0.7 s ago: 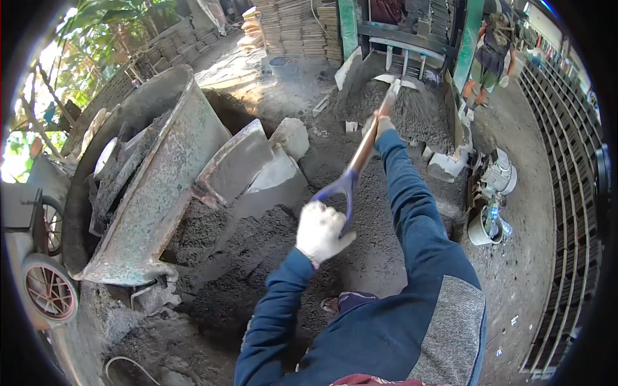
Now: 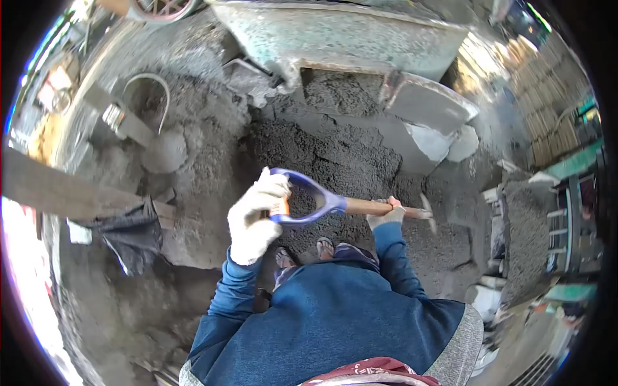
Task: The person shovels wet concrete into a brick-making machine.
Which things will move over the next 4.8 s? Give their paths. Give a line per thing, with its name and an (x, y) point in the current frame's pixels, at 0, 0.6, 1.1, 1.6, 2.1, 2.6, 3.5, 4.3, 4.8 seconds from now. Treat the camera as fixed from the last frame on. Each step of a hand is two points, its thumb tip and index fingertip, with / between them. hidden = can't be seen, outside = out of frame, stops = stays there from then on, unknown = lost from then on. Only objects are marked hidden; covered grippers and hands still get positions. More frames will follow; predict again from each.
wooden shovel with blue D-grip: (359, 207) (362, 190) (322, 114) (319, 202) (317, 209) (295, 214) (364, 257) (394, 291) (368, 260)
left hand: (282, 217)/(282, 206) (343, 173)/(344, 175) (332, 97)/(342, 101) (324, 185)/(324, 186) (305, 180)/(305, 187) (295, 193)/(296, 197) (345, 219)/(346, 227) (406, 279)/(404, 284) (379, 243)/(376, 247)
right hand: (392, 198)/(391, 201) (461, 221)/(452, 189) (357, 121)/(365, 83) (344, 265)/(343, 261) (398, 239)/(413, 208) (336, 251)/(347, 240) (410, 312)/(414, 310) (384, 349)/(387, 350) (365, 323)/(365, 325)

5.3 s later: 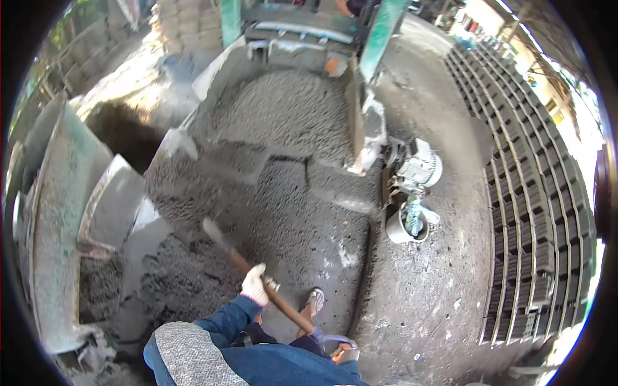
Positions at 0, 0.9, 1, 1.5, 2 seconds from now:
wooden shovel with blue D-grip: (270, 292) (296, 206) (283, 224) (287, 258) (314, 221)
left hand: (262, 266)/(263, 271) (306, 197)/(301, 210) (297, 227)/(292, 239) (311, 274)/(307, 282) (333, 207)/(328, 211)
right hand: (333, 352)/(337, 348) (317, 331)/(317, 322) (331, 336)/(337, 328) (345, 359)/(347, 354) (375, 371)/(381, 364)

